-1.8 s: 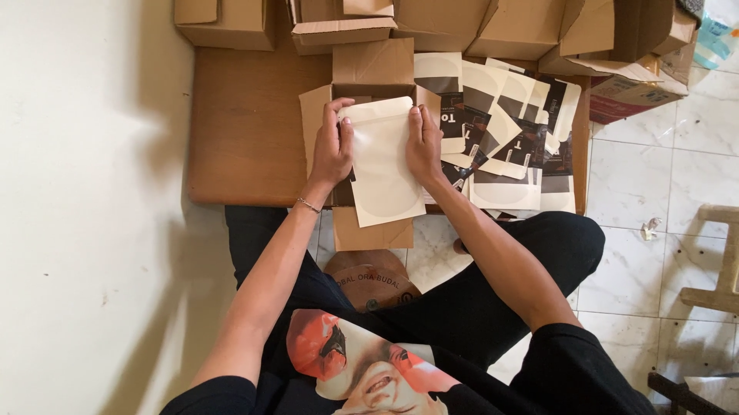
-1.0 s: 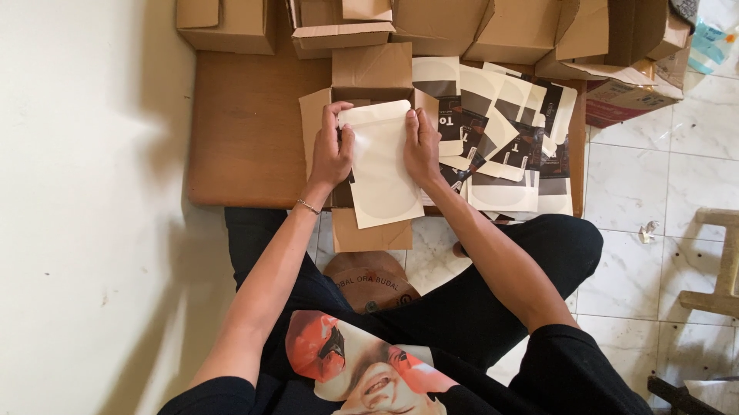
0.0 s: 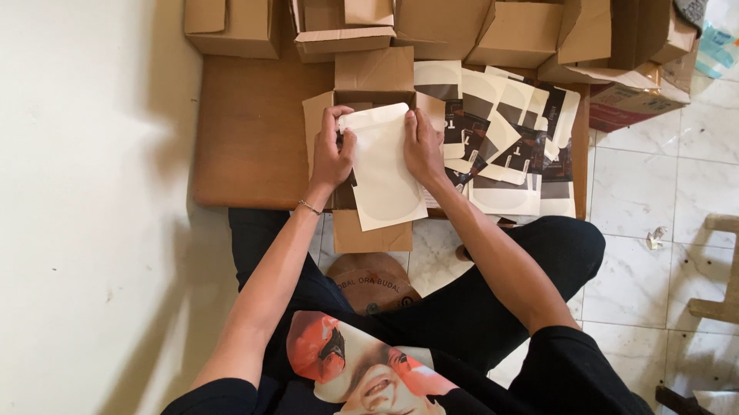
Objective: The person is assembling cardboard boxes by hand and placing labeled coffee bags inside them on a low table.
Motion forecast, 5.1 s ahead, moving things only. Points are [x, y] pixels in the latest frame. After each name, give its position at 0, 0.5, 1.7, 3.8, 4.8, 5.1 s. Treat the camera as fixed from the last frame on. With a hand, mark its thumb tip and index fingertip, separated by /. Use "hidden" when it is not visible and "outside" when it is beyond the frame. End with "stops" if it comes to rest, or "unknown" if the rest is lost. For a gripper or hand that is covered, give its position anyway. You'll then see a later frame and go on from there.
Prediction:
left hand: [351, 134]/[352, 113] [350, 134]/[352, 114] [352, 134]/[353, 115] [408, 214]/[422, 168] [348, 130]/[356, 105] [346, 131]/[358, 112]
right hand: [407, 111]/[404, 128] [407, 112]/[401, 123] [392, 122]/[404, 132] [404, 121]/[408, 133] stops

